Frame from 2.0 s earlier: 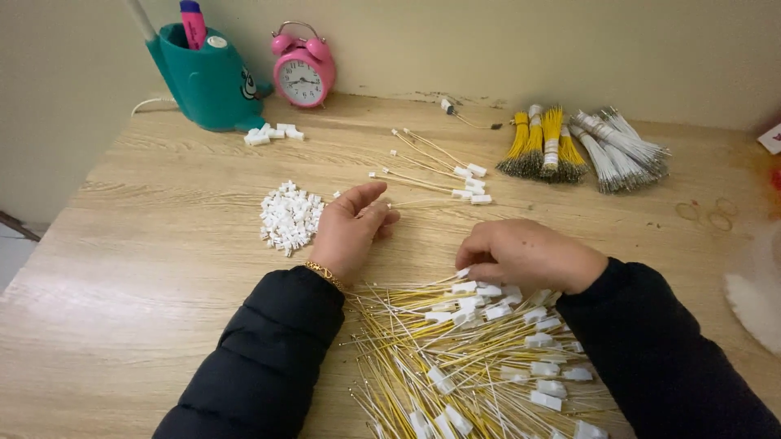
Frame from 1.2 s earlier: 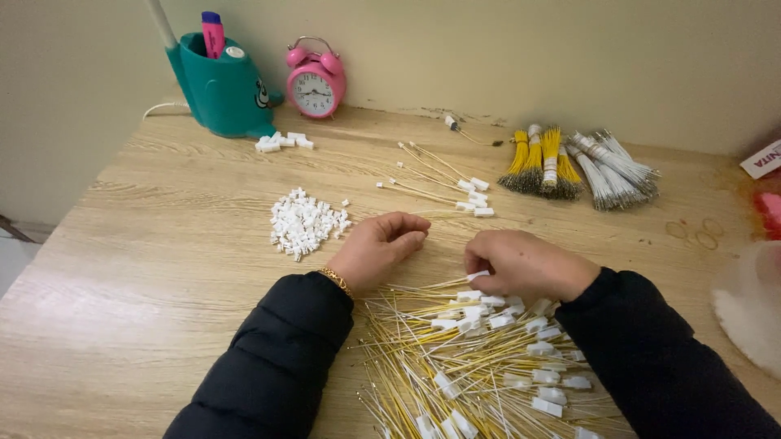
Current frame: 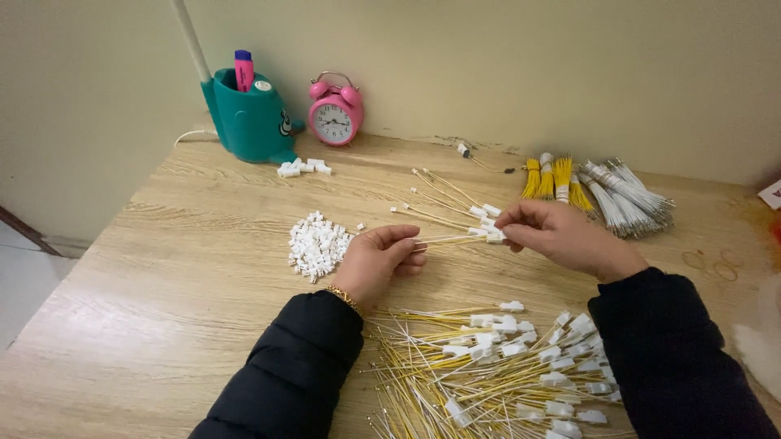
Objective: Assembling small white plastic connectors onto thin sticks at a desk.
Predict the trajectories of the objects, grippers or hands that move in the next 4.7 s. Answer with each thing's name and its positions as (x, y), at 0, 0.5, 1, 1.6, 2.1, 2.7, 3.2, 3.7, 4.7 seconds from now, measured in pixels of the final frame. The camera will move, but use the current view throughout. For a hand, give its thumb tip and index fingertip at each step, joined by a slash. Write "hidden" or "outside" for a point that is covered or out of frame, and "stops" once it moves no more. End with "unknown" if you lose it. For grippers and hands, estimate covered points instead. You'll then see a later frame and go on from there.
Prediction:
yellow and white wire pair with white plug: (455, 239) (423, 244) (431, 263) (438, 253) (441, 250) (447, 232) (452, 233) stops
left hand: (412, 243)/(418, 232) (413, 241)/(416, 230) (343, 215)/(341, 207) (368, 230)/(361, 232) (364, 229)/(360, 234) (404, 237)/(409, 226) (406, 237)/(412, 228) stops
right hand: (509, 231)/(499, 232) (426, 241)/(424, 248) (434, 259)/(433, 265) (437, 247)/(436, 249) (437, 246)/(433, 243) (440, 235)/(437, 230) (441, 234)/(437, 233) (440, 235)/(438, 235) (439, 239)/(440, 240)

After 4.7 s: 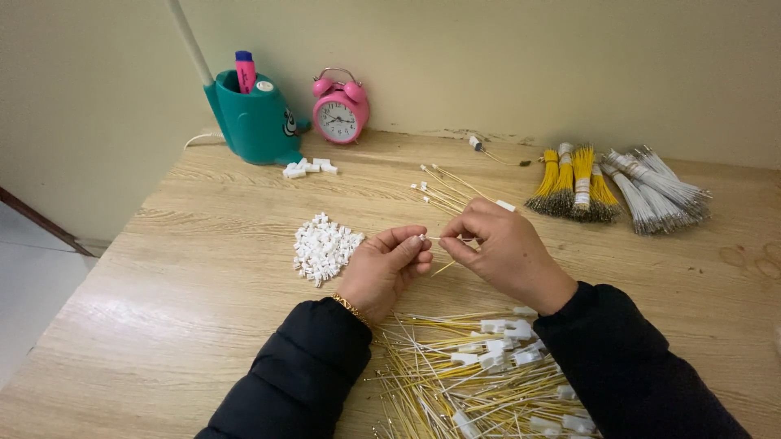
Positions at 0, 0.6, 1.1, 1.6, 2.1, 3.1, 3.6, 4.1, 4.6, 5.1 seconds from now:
yellow and white wire pair with white plug: (464, 239) (463, 242) (461, 240) (461, 239) (461, 245) (429, 249) (458, 238) stops
left hand: (419, 240)/(424, 231) (411, 233)/(413, 225) (409, 229)/(411, 226) (412, 230)/(414, 229) (415, 233)/(415, 232) (405, 229)/(405, 224) (410, 229)/(410, 224) (410, 230)/(411, 226) (411, 230)/(411, 226) (416, 234)/(415, 228)
right hand: (446, 241)/(447, 242) (447, 243)/(447, 246) (442, 240)/(444, 243) (445, 238)/(447, 242) (441, 240)/(445, 244) (427, 270)/(427, 271) (439, 238)/(447, 242) stops

